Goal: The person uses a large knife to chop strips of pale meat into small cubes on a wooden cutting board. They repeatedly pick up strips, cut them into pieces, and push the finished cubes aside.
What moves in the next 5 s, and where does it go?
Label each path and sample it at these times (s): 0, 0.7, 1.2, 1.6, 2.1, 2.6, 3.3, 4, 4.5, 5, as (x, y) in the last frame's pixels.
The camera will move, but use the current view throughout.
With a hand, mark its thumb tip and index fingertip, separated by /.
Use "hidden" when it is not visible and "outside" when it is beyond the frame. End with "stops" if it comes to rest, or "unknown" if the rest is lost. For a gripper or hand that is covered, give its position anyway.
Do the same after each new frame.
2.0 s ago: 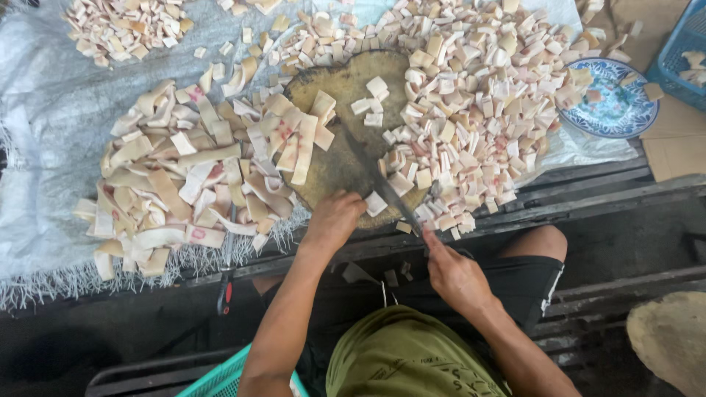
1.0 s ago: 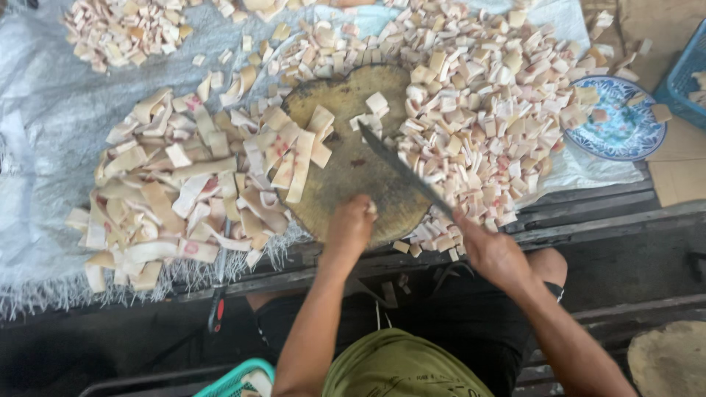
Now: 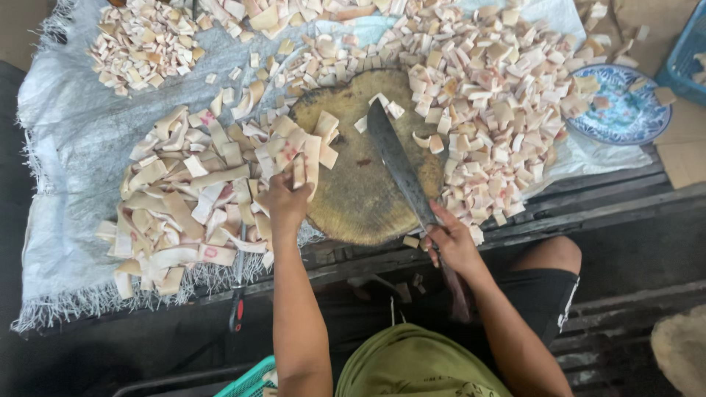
large machete knife: (413, 190) (407, 195) (406, 198) (446, 181) (426, 204) (420, 196) (401, 207) (422, 180) (406, 192) (393, 214)
pale meat strip with reddish tip: (298, 168) (276, 163) (354, 192) (381, 212) (382, 220) (379, 220) (376, 222) (377, 219) (380, 215) (376, 221)
left hand: (310, 183)/(289, 174) (267, 160)/(270, 158) (357, 235)/(355, 222) (351, 246)/(355, 237) (351, 251)/(356, 233) (356, 246)/(352, 226) (361, 244)/(356, 223) (369, 238)/(361, 220) (379, 231)/(369, 217) (377, 240)/(358, 221)
right hand: (431, 230)/(430, 202) (425, 234)/(424, 207) (427, 242)/(428, 212) (467, 250)/(474, 215) (462, 266)/(459, 231) (460, 268)/(459, 233) (443, 274)/(435, 241) (449, 271)/(450, 240) (441, 268)/(440, 239) (433, 277)/(431, 247)

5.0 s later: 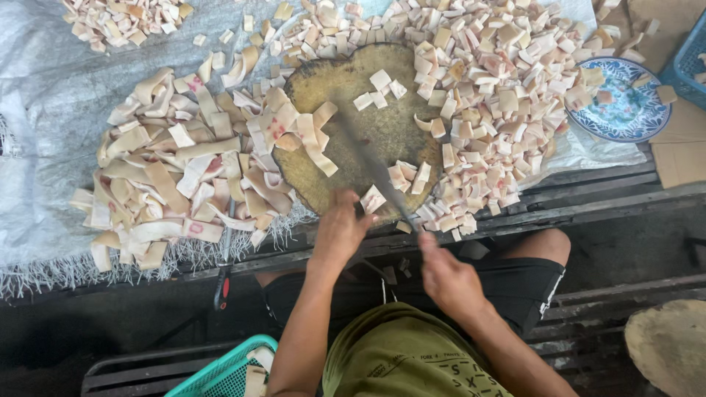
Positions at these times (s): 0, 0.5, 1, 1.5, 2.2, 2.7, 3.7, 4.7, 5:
large machete knife: (390, 193) (391, 217) (431, 176) (433, 180) (382, 195) (428, 172) (403, 195) (416, 182) (473, 174)
long pale meat strip: (313, 148) (313, 147) (310, 137) (369, 160) (357, 182) (383, 163) (380, 194) (371, 204) (371, 204)
left hand: (372, 219)/(353, 199) (314, 163)/(311, 152) (320, 147)/(314, 132) (368, 221)/(373, 200) (333, 212)/(336, 197) (371, 208)/(375, 189) (354, 218)/(361, 209) (358, 194)/(352, 186) (387, 147)/(376, 122)
right hand: (427, 258)/(428, 228) (444, 283)/(439, 245) (460, 236)/(461, 205) (462, 244)/(463, 211) (432, 254)/(423, 222) (463, 238)/(461, 202) (443, 254)/(442, 220) (449, 256)/(450, 222) (481, 244)/(492, 210)

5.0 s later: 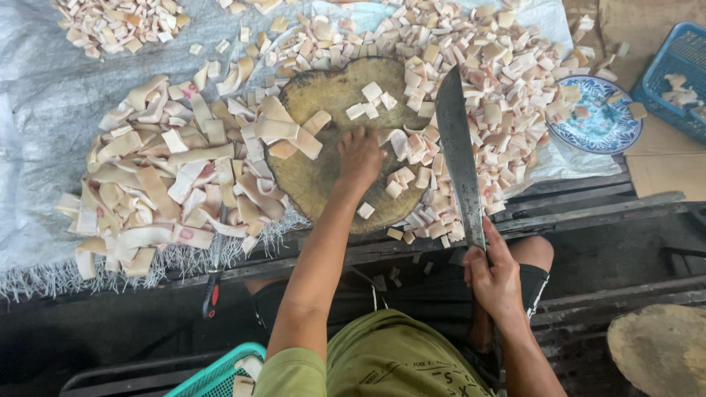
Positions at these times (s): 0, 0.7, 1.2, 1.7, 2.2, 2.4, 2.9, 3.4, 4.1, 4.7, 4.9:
large machete knife: (466, 182) (399, 212) (439, 164) (432, 174) (437, 169) (392, 194) (396, 191) (399, 189) (421, 176) (424, 185) (433, 179)
curled pale meat strip: (389, 137) (315, 102) (386, 196) (380, 204) (376, 204) (373, 205) (370, 207) (368, 207) hidden hidden hidden
wide pale meat strip: (296, 132) (296, 132) (296, 132) (296, 132) (296, 132) (296, 132) (296, 132) (296, 132) (293, 121) (385, 211) (377, 215)
left hand: (383, 155)/(372, 131) (333, 121)/(338, 102) (346, 217)/(360, 208) (338, 231)/(354, 214) (346, 227)/(358, 214) (348, 224)/(357, 212) (348, 222)/(361, 209) (291, 171)/(301, 152) (306, 131)/(317, 124) (349, 221)/(350, 213) (344, 235)/(342, 227)
right hand: (474, 250)/(485, 217) (444, 279)/(440, 243) (468, 242)/(475, 211) (459, 253)/(464, 222) (456, 256)/(463, 229) (434, 260)/(431, 228) (435, 263)/(436, 230) (440, 269)/(440, 233) (451, 238)/(453, 206) (452, 243)/(454, 213) (455, 245)/(462, 213)

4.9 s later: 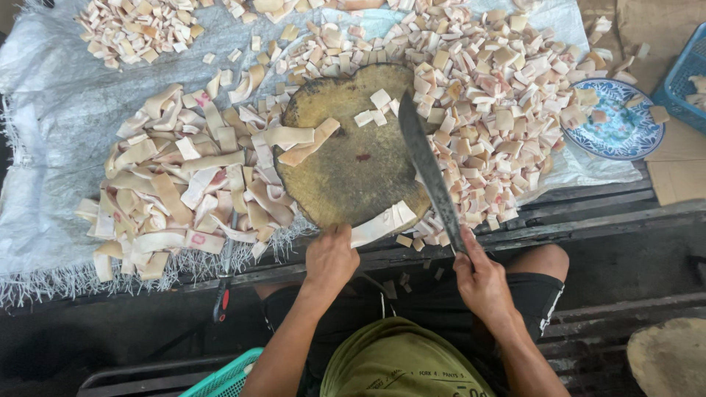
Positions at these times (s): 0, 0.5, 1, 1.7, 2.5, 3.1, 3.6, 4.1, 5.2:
large machete knife: (437, 190) (417, 188) (429, 176) (397, 202) (381, 210) (423, 189) (407, 216) (412, 177) (419, 190)
wide pale meat strip: (381, 225) (374, 219) (378, 220) (373, 215) (377, 211) (376, 210) (376, 210) hidden hidden
tan meat strip: (310, 142) (310, 142) (310, 142) (310, 142) (310, 142) (310, 142) (310, 142) (310, 142) (325, 157)
left hand: (348, 244)/(346, 236) (360, 245)/(349, 229) (364, 240)/(358, 223) (371, 229)/(362, 210) (378, 230)/(363, 208) (367, 194)/(368, 168) (344, 183)/(335, 175) (370, 231)/(364, 202) (334, 177)/(338, 158)
right hand: (460, 256)/(466, 224) (455, 263)/(455, 230) (460, 261)/(464, 231) (439, 269)/(435, 237) (429, 285)/(423, 250) (458, 277)/(463, 244) (444, 288)/(445, 256) (450, 260)/(452, 227) (450, 257)/(449, 224)

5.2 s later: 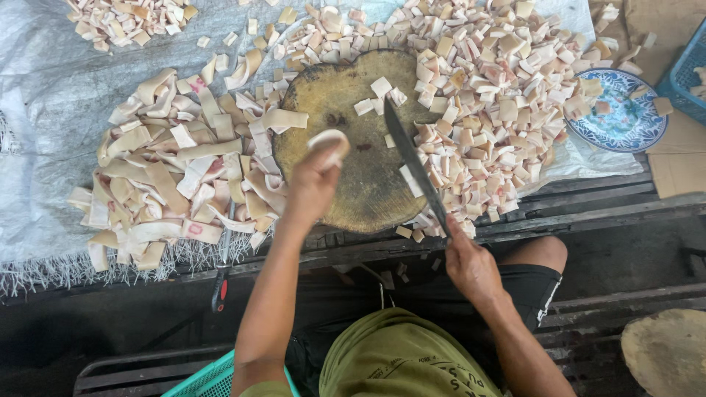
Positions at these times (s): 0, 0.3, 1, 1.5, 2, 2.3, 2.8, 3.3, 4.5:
large machete knife: (422, 180) (450, 159) (419, 182) (388, 191) (396, 189) (373, 204) (391, 217) (435, 171) (429, 188)
tan meat strip: (329, 146) (385, 192) (378, 203) (368, 203) (364, 204) (366, 206) hidden hidden hidden
cream meat strip: (281, 118) (281, 118) (281, 118) (281, 118) (281, 118) (281, 118) (287, 118) (311, 121) (315, 134)
left hand: (338, 167)/(341, 147) (354, 219)/(368, 201) (339, 230)/(353, 215) (345, 225)/(356, 212) (350, 223)/(357, 211) (353, 215)/(352, 210) (293, 137)/(296, 101) (310, 122)/(311, 110) (312, 142)/(299, 140)
right hand: (453, 248)/(453, 215) (473, 238)/(482, 205) (445, 258)/(452, 228) (432, 262)/(428, 230) (434, 263)/(435, 229) (422, 274)/(415, 239) (440, 282)/(437, 247) (460, 230)/(462, 200) (449, 241)/(452, 210)

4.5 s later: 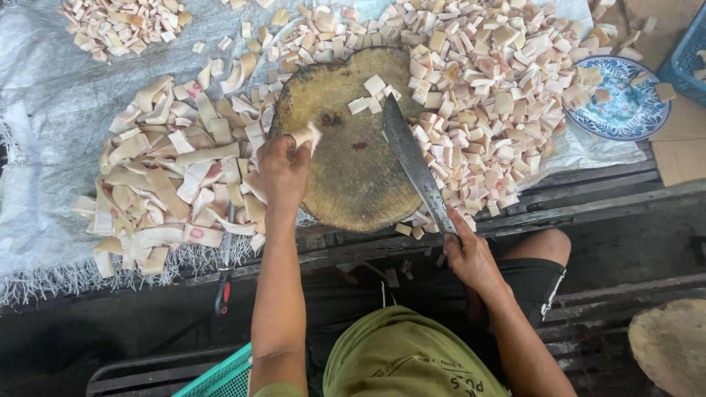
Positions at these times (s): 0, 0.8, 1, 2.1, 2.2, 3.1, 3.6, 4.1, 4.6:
large machete knife: (426, 185) (436, 173) (463, 160) (402, 191) (400, 193) (404, 206) (429, 165) (392, 189) (388, 196)
cream meat strip: (306, 136) (387, 190) (387, 190) (383, 198) (380, 201) (407, 184) hidden hidden hidden
flat pinkish-white meat strip: (296, 141) (322, 193) (322, 193) (322, 193) (322, 193) (335, 188) (372, 201) stops
left hand: (306, 143)/(293, 141) (369, 211)/(380, 187) (369, 217)/(376, 191) (357, 217)/(368, 205) (357, 217)/(368, 205) (332, 203)/(323, 184) (357, 224)/(354, 197) (335, 224)/(346, 211) (341, 224)/(354, 209)
right hand: (448, 238)/(450, 206) (458, 242)/(465, 208) (476, 241)/(490, 211) (443, 259)/(443, 228) (443, 264)/(441, 228) (449, 283)/(450, 247) (456, 252)/(462, 224) (440, 265)/(437, 235) (434, 267)/(430, 230)

